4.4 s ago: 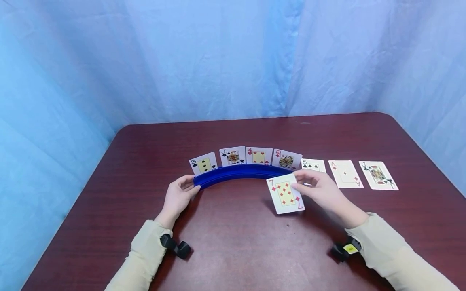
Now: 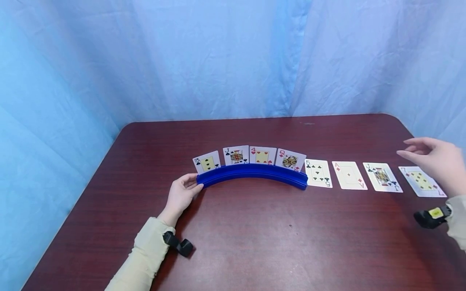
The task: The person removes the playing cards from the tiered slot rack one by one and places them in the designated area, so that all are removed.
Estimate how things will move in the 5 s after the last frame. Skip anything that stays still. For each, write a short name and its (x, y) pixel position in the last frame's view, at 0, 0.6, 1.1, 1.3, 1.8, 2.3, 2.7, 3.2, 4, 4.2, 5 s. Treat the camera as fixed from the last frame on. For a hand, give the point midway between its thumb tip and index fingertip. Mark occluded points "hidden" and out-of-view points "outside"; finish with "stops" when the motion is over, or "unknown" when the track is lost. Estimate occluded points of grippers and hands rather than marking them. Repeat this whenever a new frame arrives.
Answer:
queen of diamonds card: (290, 162) (290, 162) (290, 162) (290, 162) (290, 162) (290, 162) (290, 162) (290, 160) (294, 155) (296, 155) (322, 172)
right hand: (403, 148) (362, 142) (334, 145) (327, 146) (314, 151) (302, 158) (298, 161) (299, 162) (304, 156) (306, 156) (334, 172)

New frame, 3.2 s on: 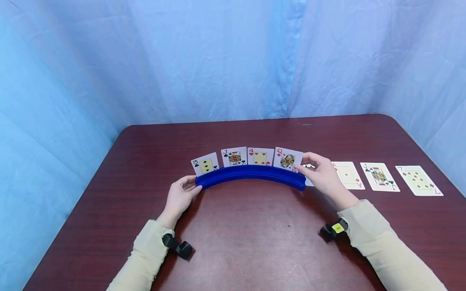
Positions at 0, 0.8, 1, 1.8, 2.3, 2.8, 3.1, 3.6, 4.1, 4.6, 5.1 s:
queen of diamonds card: (288, 161) (291, 156) (294, 155) (320, 172) (336, 196) (328, 206) (329, 208) (329, 208) (328, 209) (328, 210) (323, 210)
right hand: (297, 162) (301, 157) (304, 157) (331, 172) (348, 196) (338, 205) (337, 207) (340, 208) (339, 206) (338, 206) (334, 195)

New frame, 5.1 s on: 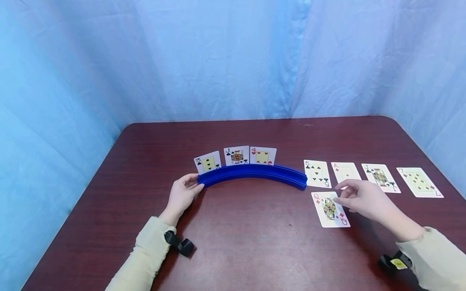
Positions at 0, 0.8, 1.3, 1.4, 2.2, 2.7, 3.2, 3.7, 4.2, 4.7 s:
four of hearts card: (263, 158) (263, 158) (263, 158) (263, 158) (263, 158) (263, 158) (262, 156) (266, 152) (274, 154) (282, 161)
right hand: (336, 195) (300, 167) (286, 156) (284, 155) (274, 154) (274, 155) (275, 156) (277, 152) (285, 152) (294, 159)

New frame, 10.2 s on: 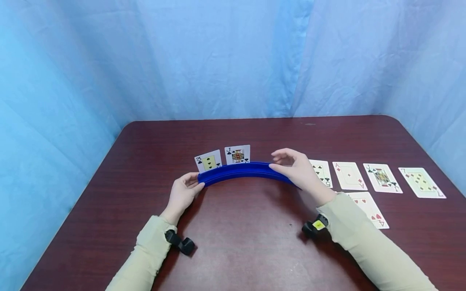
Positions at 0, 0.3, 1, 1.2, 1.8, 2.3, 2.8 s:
right hand: (274, 160) (264, 157) (253, 152) (251, 151) stops

